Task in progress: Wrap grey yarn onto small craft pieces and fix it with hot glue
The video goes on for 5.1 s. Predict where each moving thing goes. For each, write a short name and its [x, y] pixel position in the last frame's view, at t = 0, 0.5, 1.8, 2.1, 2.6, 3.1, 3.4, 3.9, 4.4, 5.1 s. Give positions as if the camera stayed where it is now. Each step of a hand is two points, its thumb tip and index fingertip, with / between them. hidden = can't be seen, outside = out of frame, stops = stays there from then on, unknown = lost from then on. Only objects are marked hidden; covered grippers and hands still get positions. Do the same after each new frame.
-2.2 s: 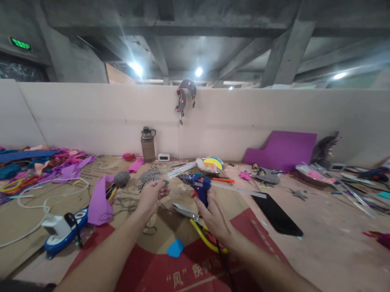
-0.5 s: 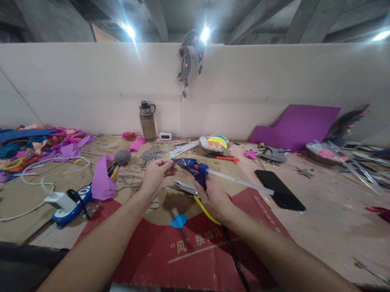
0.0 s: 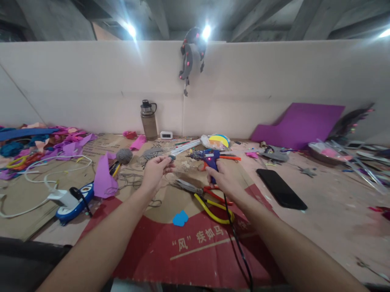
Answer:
blue hot glue gun: [209, 157] [214, 166] [221, 171] stops
small craft piece wrapped in grey yarn: [172, 159] [185, 166] [176, 160] [180, 160] [180, 162] [179, 161] [179, 161] [180, 164] [184, 165] [183, 167]
left hand: [173, 157]/[171, 160] [183, 170]/[185, 170] [176, 159]/[175, 161] [180, 160]/[179, 160] [180, 163]/[180, 163] [177, 161]/[176, 163] [177, 161]/[177, 163] [180, 163]/[179, 165] [183, 164]/[183, 164] [182, 161]/[181, 168]
right hand: [206, 167]/[207, 169] [218, 163]/[220, 167] [180, 162]/[184, 168] [184, 160]/[186, 166] [183, 160]/[183, 165] [182, 165]/[181, 170] [183, 162]/[184, 168] [183, 162]/[182, 162] [188, 164]/[189, 166] [188, 166]/[190, 169]

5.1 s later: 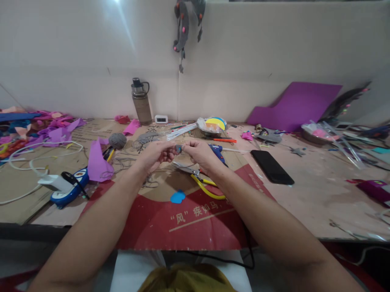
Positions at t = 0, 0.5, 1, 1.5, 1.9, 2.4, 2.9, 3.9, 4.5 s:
blue hot glue gun: [217, 151] [217, 151] [217, 151] [217, 151] [217, 151] [217, 151] [213, 151] [203, 140] [203, 141]
small craft piece wrapped in grey yarn: [179, 149] [176, 150] [178, 149] [173, 146] [170, 144] [166, 140] [171, 141] stops
left hand: [177, 142]/[177, 150] [174, 149]/[173, 152] [177, 149]/[176, 151] [173, 145]/[171, 148] [172, 143]/[169, 146] [165, 139]/[165, 140] [171, 141]/[171, 144] stops
right hand: [183, 147]/[186, 151] [179, 149]/[178, 150] [181, 147]/[182, 150] [179, 148]/[180, 151] [175, 152]/[173, 156] [178, 153]/[178, 160] [214, 157]/[216, 157] [199, 155]/[199, 149] [200, 155]/[201, 149]

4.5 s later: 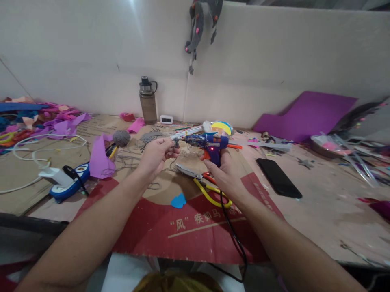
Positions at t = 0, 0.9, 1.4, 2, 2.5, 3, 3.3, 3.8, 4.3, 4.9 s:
blue hot glue gun: [210, 144] [211, 144] [210, 145] [211, 145] [210, 145] [216, 145] [218, 155] stops
scissors with yellow and red handles: [204, 182] [204, 182] [204, 182] [204, 182] [204, 182] [204, 182] [204, 182] [202, 182] [204, 163] [201, 163]
left hand: [177, 142]/[174, 145] [176, 143]/[174, 145] [176, 143]/[175, 145] [176, 143]/[174, 145] [176, 143]/[174, 146] [176, 142]/[173, 145] [179, 147]/[177, 147] [170, 140]/[169, 141] [168, 141]/[167, 142] [173, 145]/[171, 148]
right hand: [206, 159]/[207, 153] [206, 158]/[207, 151] [205, 158]/[207, 152] [206, 158]/[207, 151] [205, 158]/[207, 152] [208, 155]/[211, 152] [220, 157]/[223, 157] [212, 188]/[202, 180] [210, 174]/[199, 156] [206, 173]/[199, 152]

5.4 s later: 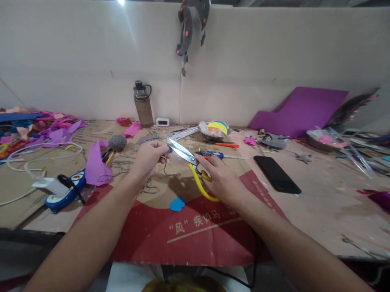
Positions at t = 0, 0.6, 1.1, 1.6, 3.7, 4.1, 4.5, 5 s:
scissors with yellow and red handles: [196, 166] [196, 165] [197, 165] [205, 162] [198, 176] [203, 160] [189, 164] [192, 164]
small craft piece wrapped in grey yarn: [170, 149] [170, 150] [170, 150] [168, 147] [166, 141] [163, 142] [167, 145] [172, 149]
left hand: [168, 151]/[167, 153] [170, 151]/[169, 153] [170, 151]/[168, 154] [167, 149]/[165, 152] [167, 142]/[162, 145] [164, 143]/[158, 146] [167, 146]/[166, 146] [176, 149]/[177, 147]
right hand: [201, 174]/[195, 155] [202, 175]/[195, 155] [203, 175]/[195, 156] [208, 169]/[201, 153] [208, 183]/[202, 175] [205, 172]/[199, 150] [189, 173]/[189, 156] [186, 171]/[190, 157]

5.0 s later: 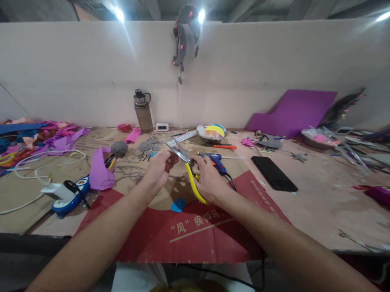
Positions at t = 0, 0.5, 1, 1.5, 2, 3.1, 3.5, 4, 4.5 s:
scissors with yellow and red handles: [191, 166] [191, 166] [191, 166] [196, 175] [197, 179] stops
small craft piece wrapped in grey yarn: [172, 152] [174, 154] [176, 153] [174, 149] [173, 148] [178, 154] [179, 154] [180, 154] [171, 146]
right hand: [186, 173]/[189, 160] [186, 172]/[188, 158] [187, 171]/[189, 161] [201, 178]/[198, 173] [175, 155]/[179, 146] [185, 155]/[184, 155] [184, 151]/[186, 158] [184, 150]/[184, 159] [179, 161]/[176, 167]

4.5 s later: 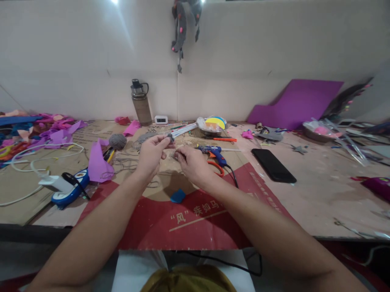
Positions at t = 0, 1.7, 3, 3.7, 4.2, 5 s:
blue hot glue gun: [216, 152] [210, 138] [204, 146] [205, 146] [213, 138] [213, 156]
right hand: [178, 153]/[175, 160] [207, 151]/[205, 148] [202, 156]/[199, 146] [202, 156]/[199, 145] [208, 148]/[208, 145] [170, 145]/[178, 139]

